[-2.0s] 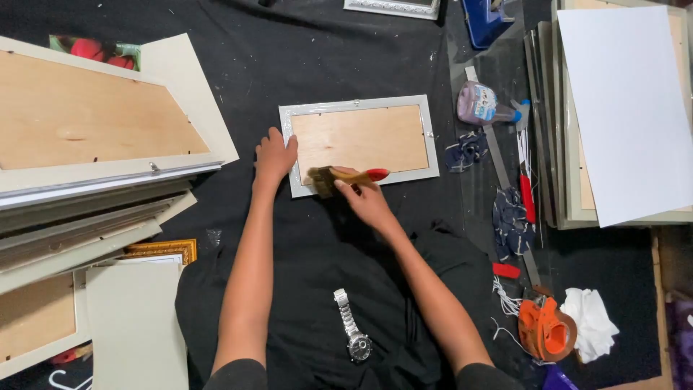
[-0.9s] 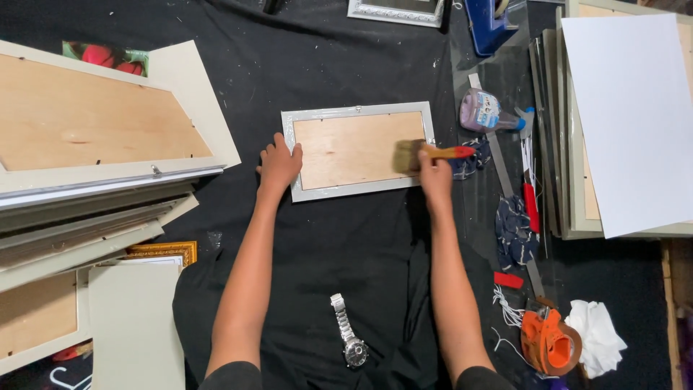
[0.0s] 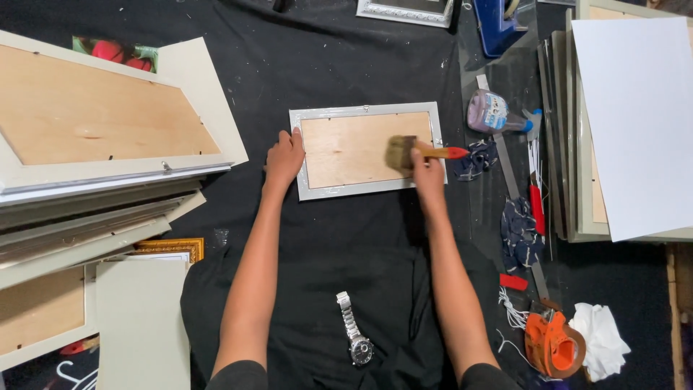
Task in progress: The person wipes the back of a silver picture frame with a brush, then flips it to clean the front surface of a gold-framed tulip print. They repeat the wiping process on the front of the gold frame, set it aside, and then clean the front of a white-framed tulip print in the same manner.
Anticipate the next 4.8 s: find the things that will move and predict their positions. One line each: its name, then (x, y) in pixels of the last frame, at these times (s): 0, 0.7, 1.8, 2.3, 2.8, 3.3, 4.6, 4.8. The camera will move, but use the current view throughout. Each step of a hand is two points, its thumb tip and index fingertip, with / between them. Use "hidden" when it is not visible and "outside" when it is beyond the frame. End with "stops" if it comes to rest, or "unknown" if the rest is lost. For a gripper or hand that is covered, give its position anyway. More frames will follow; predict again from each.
gold picture frame with tulip print and silver-edged wooden back: (368, 149) (369, 149) (367, 150) (367, 148) (370, 154) (382, 164) (405, 151) (397, 147)
wooden paintbrush with red-tipped handle: (423, 153) (334, 186) (445, 124) (311, 101) (291, 188) (403, 174) (463, 199) (463, 199)
left hand: (295, 130)/(295, 143) (295, 130)/(293, 139) (296, 130)/(294, 142) (279, 124)/(286, 133) (271, 123)/(286, 141) (320, 166)/(293, 137) (331, 150)/(325, 127) (326, 155)/(324, 140)
right hand: (415, 150)/(419, 145) (343, 193)/(332, 179) (442, 125)/(450, 113) (326, 110)/(330, 101) (335, 197)/(309, 183) (402, 168)/(403, 161) (500, 147)/(449, 164) (477, 159)/(467, 157)

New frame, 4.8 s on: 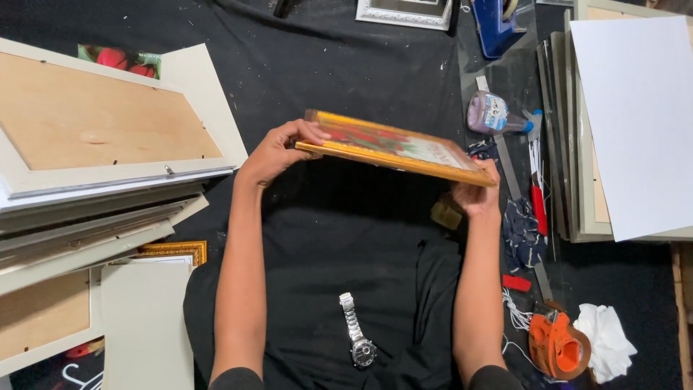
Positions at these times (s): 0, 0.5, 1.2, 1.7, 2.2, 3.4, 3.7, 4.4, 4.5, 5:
gold picture frame with tulip print and silver-edged wooden back: (396, 149) (381, 134) (364, 141) (362, 149) stops
wooden paintbrush with red-tipped handle: (452, 205) (452, 205) (452, 205) (452, 205) (461, 194) (428, 169) (423, 168) (385, 176) (427, 162) (374, 176)
left hand: (326, 158)/(323, 144) (308, 123)/(292, 107) (298, 150)/(287, 149) (301, 164)/(288, 156) (303, 152)/(282, 150) (306, 167)/(287, 160) stops
right hand: (477, 160)/(467, 159) (463, 168)/(445, 154) (419, 160)/(425, 157) (423, 162)/(437, 151) (458, 178)/(481, 181) (416, 182)/(415, 168) (392, 169)/(398, 169) (351, 175)/(354, 169) (395, 158)/(397, 153) (359, 176)/(350, 161)

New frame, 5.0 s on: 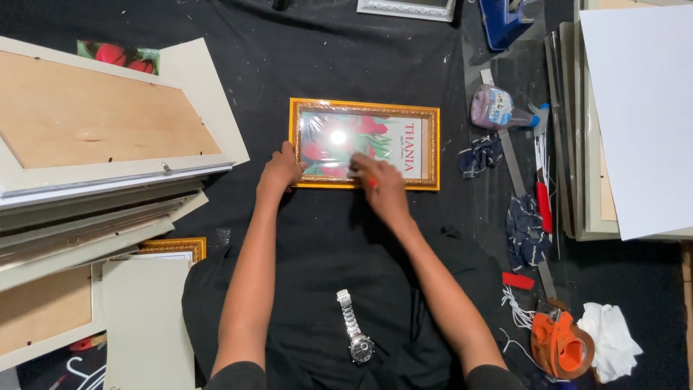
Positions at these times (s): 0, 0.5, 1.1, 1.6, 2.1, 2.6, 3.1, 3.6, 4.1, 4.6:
wooden paintbrush with red-tipped handle: (364, 174) (427, 154) (344, 186) (450, 152) (452, 139) (459, 130) (429, 103) (406, 97) (333, 97) (269, 103)
left hand: (307, 163)/(289, 158) (307, 161)/(290, 157) (295, 158)/(289, 159) (300, 158)/(290, 159) (304, 158)/(289, 155) (306, 159)/(290, 155) (305, 158)/(290, 154) (306, 158)/(291, 154) (304, 157)/(293, 152) (286, 170)/(282, 149)
right hand: (359, 172)/(350, 157) (419, 147)/(425, 138) (333, 193)/(325, 180) (439, 151)/(444, 140) (444, 137)/(448, 126) (446, 127)/(448, 119) (422, 100)/(422, 90) (392, 95)/(394, 86) (327, 103)/(335, 105) (272, 112)/(280, 104)

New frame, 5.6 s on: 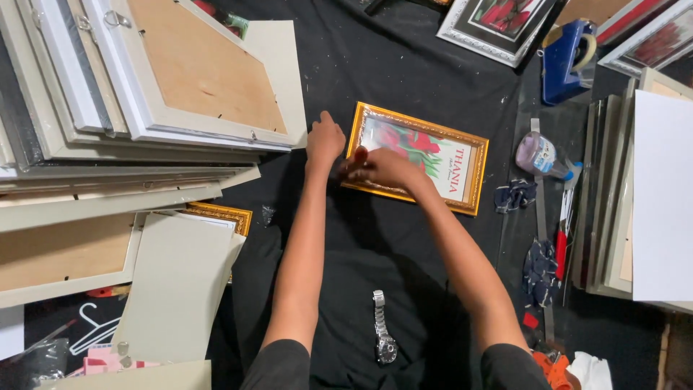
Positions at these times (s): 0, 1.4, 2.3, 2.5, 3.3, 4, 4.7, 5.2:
gold picture frame with tulip print and silver-edged wooden back: (417, 157) (417, 160) (418, 161) (420, 161) (466, 159) (417, 160) stops
wooden paintbrush with red-tipped handle: (354, 164) (442, 198) (429, 189) (421, 191) (494, 193) (511, 200) (508, 199) (511, 168)
left hand: (334, 126)/(324, 116) (362, 160)/(346, 141) (361, 158)/(345, 139) (365, 160)/(348, 144) (438, 145)/(448, 134) (361, 157)/(345, 142) (364, 158)/(350, 144) (365, 156)/(351, 144)
right hand: (349, 178)/(352, 176) (435, 196)/(436, 186) (424, 191)/(425, 181) (412, 189)/(418, 188) (484, 188)/(490, 181) (503, 195)/(510, 188) (496, 195)/(504, 188) (504, 162)/(514, 154)

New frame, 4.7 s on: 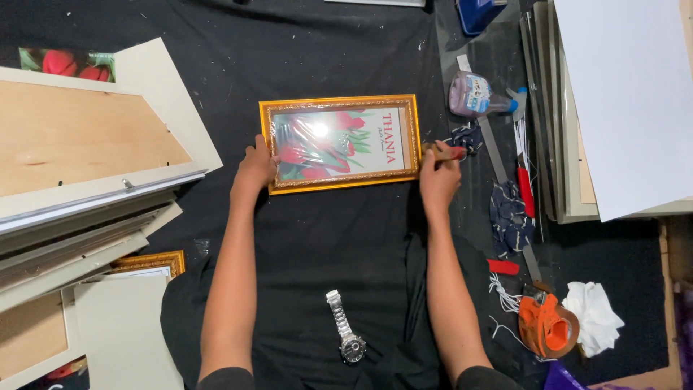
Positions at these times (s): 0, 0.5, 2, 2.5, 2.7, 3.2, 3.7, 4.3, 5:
wooden paintbrush with red-tipped handle: (443, 154) (435, 120) (394, 100) (293, 135) (273, 131) (414, 134) (297, 163) (352, 172) (431, 172)
left hand: (282, 159)/(264, 148) (282, 156)/(266, 147) (284, 155)/(265, 140) (286, 166)/(268, 154) (272, 174)/(259, 141) (261, 143)/(264, 149) (240, 131)/(264, 154) (275, 144)/(264, 145) (287, 155)/(259, 137)
right hand: (430, 154)/(436, 143) (427, 117)/(434, 105) (385, 97)/(390, 89) (287, 127)/(293, 131) (257, 132)/(263, 119) (408, 137)/(417, 130) (280, 165)/(284, 153) (349, 174)/(350, 160) (425, 169)/(434, 156)

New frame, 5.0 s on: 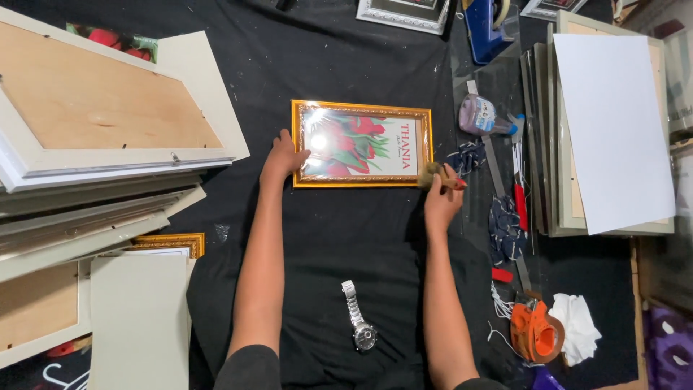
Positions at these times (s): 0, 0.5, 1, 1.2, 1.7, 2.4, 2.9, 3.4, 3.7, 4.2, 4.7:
wooden paintbrush with red-tipped handle: (443, 179) (323, 191) (458, 168) (446, 143) (368, 88) (302, 159) (374, 192) (455, 129) (416, 95) (303, 125) (323, 177)
left hand: (310, 152)/(283, 134) (307, 153)/(282, 135) (308, 152)/(286, 138) (308, 153)/(288, 138) (308, 152)/(290, 139) (287, 150)/(288, 143) (303, 147)/(290, 145) (304, 150)/(292, 144) (301, 151)/(292, 144) (284, 141)/(292, 138) (292, 144)/(293, 148)
right hand: (437, 176)/(446, 164) (309, 189)/(310, 174) (450, 167)/(455, 160) (438, 140)/(446, 140) (359, 91)/(362, 84) (316, 178)/(302, 158) (369, 198)/(360, 185) (447, 127)/(451, 124) (404, 93)/(410, 96) (299, 135)/(306, 130) (326, 189)/(320, 179)

